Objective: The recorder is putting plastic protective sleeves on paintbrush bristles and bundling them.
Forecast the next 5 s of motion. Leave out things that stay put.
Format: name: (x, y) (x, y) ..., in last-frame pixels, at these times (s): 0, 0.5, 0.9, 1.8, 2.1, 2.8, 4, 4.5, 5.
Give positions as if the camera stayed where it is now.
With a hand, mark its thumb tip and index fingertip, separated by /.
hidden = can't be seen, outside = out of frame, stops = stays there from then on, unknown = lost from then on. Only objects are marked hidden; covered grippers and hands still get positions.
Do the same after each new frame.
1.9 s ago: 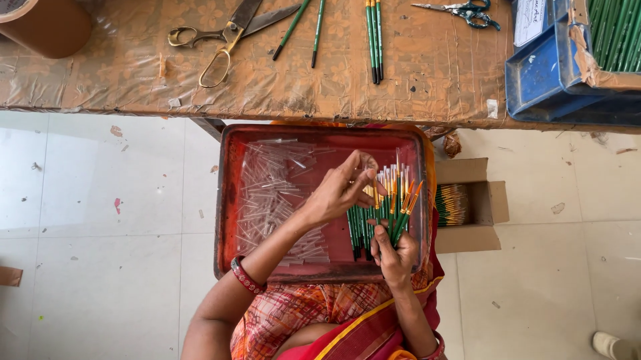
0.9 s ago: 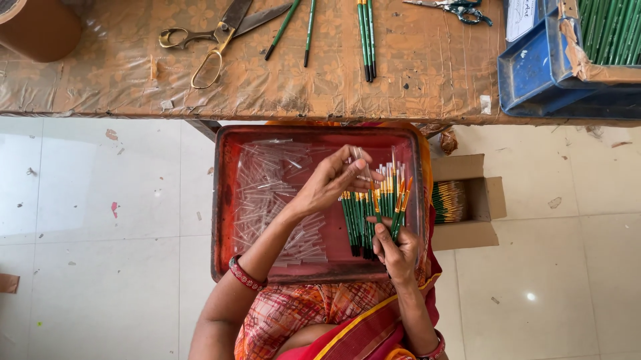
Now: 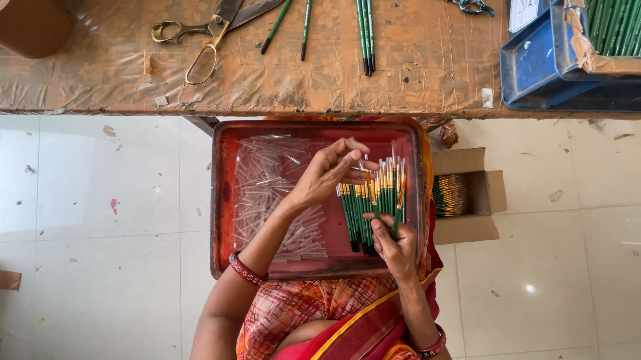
bundle of sleeved green paintbrushes: (365, 207) (365, 207) (365, 207) (365, 207) (365, 207) (371, 209) (374, 187) (391, 199) (375, 194)
small bunch of green paintbrushes: (395, 213) (388, 205) (408, 202) (384, 209) (379, 210) hidden hidden hidden hidden
left hand: (354, 154)/(367, 155) (361, 171)/(356, 172) (341, 192)/(332, 171) (367, 170)/(373, 165) (364, 156)/(374, 157) (353, 189)/(349, 182) (351, 211)/(341, 201) (385, 215)/(368, 150) (388, 205)/(374, 163)
right hand: (377, 222)/(367, 218) (377, 213)/(371, 208) (388, 206)/(396, 191) (383, 224)/(372, 218) (379, 226)/(369, 219) (369, 218)/(393, 197) (376, 210)/(387, 185) (370, 213)/(381, 191) (357, 202)/(365, 183)

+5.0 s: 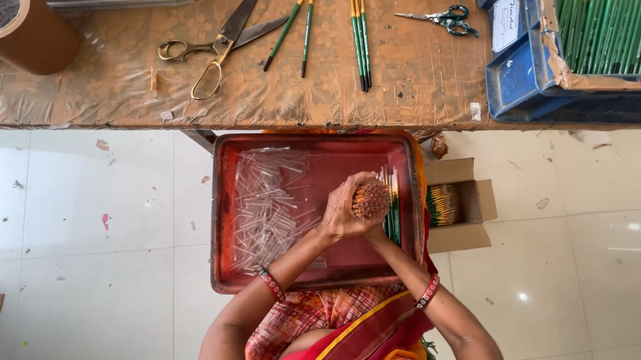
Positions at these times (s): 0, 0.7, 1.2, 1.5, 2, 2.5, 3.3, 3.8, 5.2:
bundle of sleeved green paintbrushes: (370, 203) (353, 189) (372, 216) (383, 222) stops
large bunch of orange-tipped green paintbrushes: hidden hidden hidden hidden hidden hidden outside outside (362, 220)
left hand: (384, 211)/(369, 172) (375, 197)/(351, 169) (369, 214)/(342, 205) (365, 208)/(344, 211) (377, 201)/(357, 215) (375, 203)/(354, 209) (389, 222)/(370, 225) (385, 278)/(379, 269) (384, 235)/(382, 210)
right hand: (353, 211)/(360, 193) (346, 224)/(362, 199) (360, 243)/(397, 211) (414, 208)/(424, 172) outside outside outside outside (342, 259)/(343, 249)

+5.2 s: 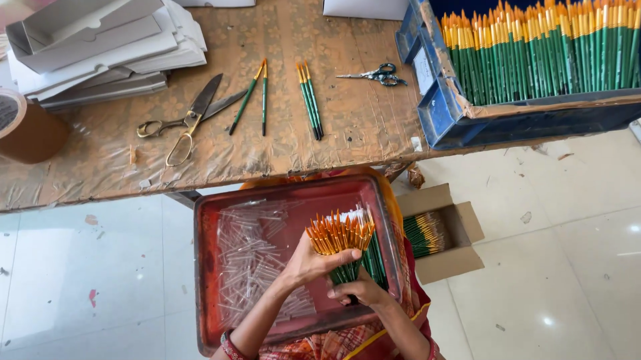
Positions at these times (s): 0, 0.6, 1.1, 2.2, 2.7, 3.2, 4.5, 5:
large bunch of orange-tipped green paintbrushes: (343, 250) (339, 257) (339, 256) (342, 258) (340, 259) (358, 259) (474, 348) (472, 346)
left hand: (357, 258)/(355, 237) (346, 250)/(343, 242) (337, 246)/(333, 245) unknown
right hand: (333, 293)/(332, 283) (321, 289)/(325, 278) (319, 289)/(325, 280) (320, 285)/(325, 274) (319, 290)/(326, 279) (330, 283)/(336, 275) outside outside

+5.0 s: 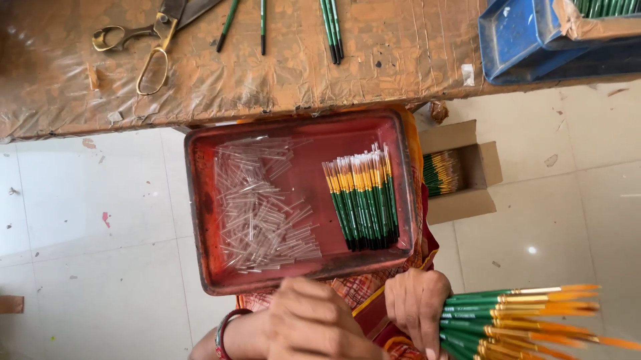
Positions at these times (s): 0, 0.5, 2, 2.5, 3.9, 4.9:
large bunch of orange-tipped green paintbrushes: (496, 322) (423, 197) (372, 182) (398, 196) (402, 198) (397, 186)
handful of clear plastic sleeves: hidden hidden hidden (328, 151) (326, 149) (331, 166)
right hand: (451, 338)/(433, 346) (384, 202)/(386, 199) (358, 198)/(371, 190) (359, 210)/(363, 202) (360, 214)/(362, 206) (366, 199)/(368, 199)

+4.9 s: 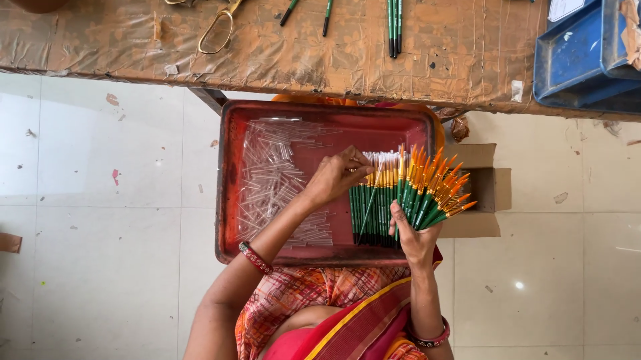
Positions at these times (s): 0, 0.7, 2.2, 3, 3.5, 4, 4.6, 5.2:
large bunch of orange-tipped green paintbrushes: (429, 197) (421, 210) (427, 211) (433, 200) (428, 214) (397, 200) (415, 196) (413, 193)
handful of clear plastic sleeves: (363, 167) (372, 167) (363, 145) (361, 169) (371, 147) hidden hidden hidden
left hand: (367, 168)/(361, 161) (374, 161)/(379, 163) (364, 149)/(377, 147) (370, 173)/(363, 159) (371, 148)/(384, 148) (368, 202)/(362, 194) (348, 155)/(348, 159) (318, 149)/(318, 145)
right hand: (395, 205)/(397, 205) (382, 217)/(388, 209) (385, 219)/(388, 214) (404, 206)/(404, 207) (389, 222)/(391, 215) (396, 208)/(400, 212) (386, 205)/(383, 207) (382, 203)/(378, 205)

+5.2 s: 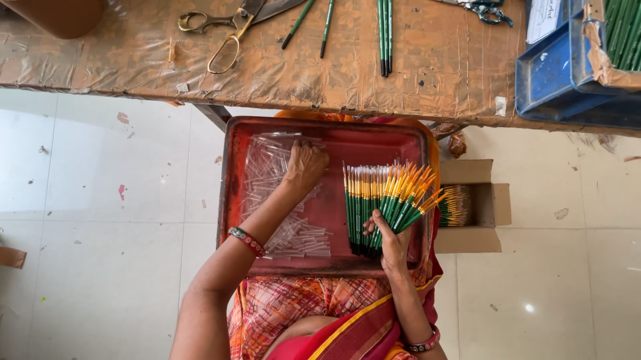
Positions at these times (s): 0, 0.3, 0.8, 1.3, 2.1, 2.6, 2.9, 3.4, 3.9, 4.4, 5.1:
large bunch of orange-tipped green paintbrushes: (407, 203) (415, 210) (424, 228) (397, 212) (417, 225) (394, 211) (406, 212) (422, 218) (423, 221) (427, 211) (411, 220)
handful of clear plastic sleeves: (311, 150) (338, 168) (364, 157) (352, 177) (362, 164) (300, 169) (318, 189) (370, 171) (372, 181) (360, 183) (367, 186)
left hand: (316, 165)/(315, 161) (341, 174)/(340, 167) (357, 154)/(370, 153) (359, 182)/(357, 173) (363, 167)/(373, 170) (316, 189)/(308, 188) (311, 197)/(311, 199) (368, 171)/(375, 167) (381, 187)/(378, 188) (366, 185)/(363, 180) (376, 190)/(367, 193)
right hand: (378, 214)/(374, 216) (384, 218)/(383, 211) (381, 233)/(386, 224) (382, 216)/(390, 221) (381, 231)/(385, 225) (387, 216)/(393, 218) (377, 219)/(379, 223) (385, 224)/(383, 221) (385, 222)/(386, 219) (393, 218)/(390, 215) (377, 222)/(379, 225)

